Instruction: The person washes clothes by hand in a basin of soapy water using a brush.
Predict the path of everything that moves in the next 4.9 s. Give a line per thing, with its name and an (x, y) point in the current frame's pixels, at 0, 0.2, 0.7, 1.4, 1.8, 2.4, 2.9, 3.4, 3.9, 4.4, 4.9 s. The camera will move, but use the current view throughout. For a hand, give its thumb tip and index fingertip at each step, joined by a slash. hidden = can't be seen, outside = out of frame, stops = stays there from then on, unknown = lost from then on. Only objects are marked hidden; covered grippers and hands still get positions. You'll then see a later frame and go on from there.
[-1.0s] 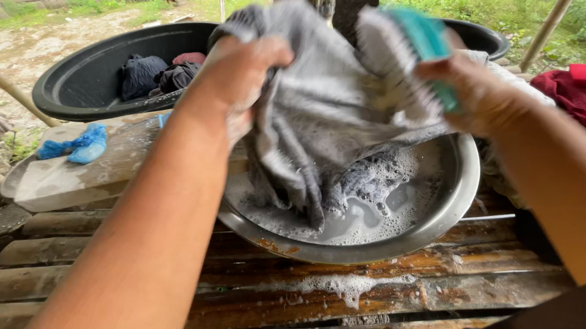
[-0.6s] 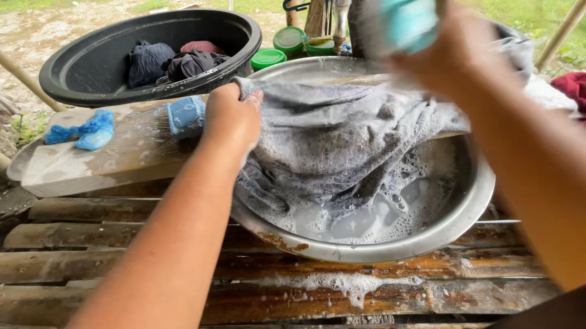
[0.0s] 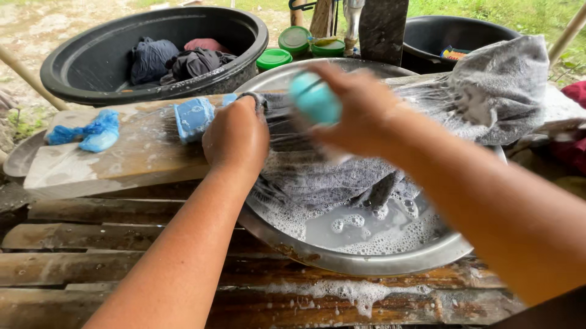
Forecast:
gray garment: (385, 155) (363, 137) (366, 140) (370, 114) (402, 118) (366, 143) (361, 151) (374, 118) (331, 125) (332, 153) (341, 145)
teal scrub brush: (316, 105) (394, 86) (387, 92) (467, 73) (312, 124) (334, 88) (358, 107) (398, 203) (490, 104) (336, 76) (351, 99)
left hand: (260, 110)/(256, 114) (259, 112)/(254, 113) (257, 114)/(252, 114) (260, 21)/(284, 30) (245, 98)/(243, 101) (245, 111)/(249, 106) (242, 108)/(244, 102) (299, 45)/(308, 46) (204, 53)/(183, 15) (253, 96)/(250, 106) (244, 120)/(238, 122)
right hand: (337, 134)/(325, 76) (389, 116)/(381, 65) (382, 125)/(373, 63) (454, 96)/(479, 34) (328, 157)/(316, 88) (338, 117)/(329, 62) (363, 139)/(354, 79) (411, 226)/(383, 187) (500, 125)/(477, 110) (368, 128)/(362, 87) (358, 146)/(352, 76)

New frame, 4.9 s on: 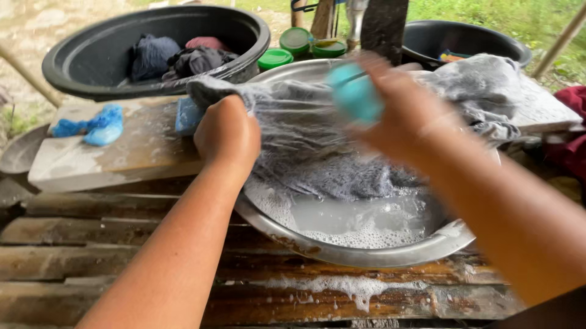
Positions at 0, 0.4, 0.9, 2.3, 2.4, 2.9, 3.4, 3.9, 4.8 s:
gray garment: (343, 142) (359, 129) (372, 131) (334, 120) (384, 97) (390, 93) (398, 94) (363, 104) (347, 117)
teal scrub brush: (354, 96) (486, 110) (467, 138) (355, 50) (310, 111) (305, 107) (312, 106) (488, 102) (402, 75)
left hand: (249, 115)/(243, 118) (278, 94)/(284, 95) (372, 122)/(375, 131) (272, 100)/(264, 98) (266, 102)/(256, 100) (271, 108)/(260, 108) (275, 112)/(261, 112) (309, 65)/(288, 83) (266, 132)/(246, 134)
right hand: (360, 142)/(356, 74) (464, 128)/(506, 73) (458, 133)/(485, 114) (368, 99)/(375, 24) (318, 142)/(315, 71) (332, 131)/(324, 70) (329, 137)/(317, 74) (474, 93)/(521, 76) (393, 111)/(399, 49)

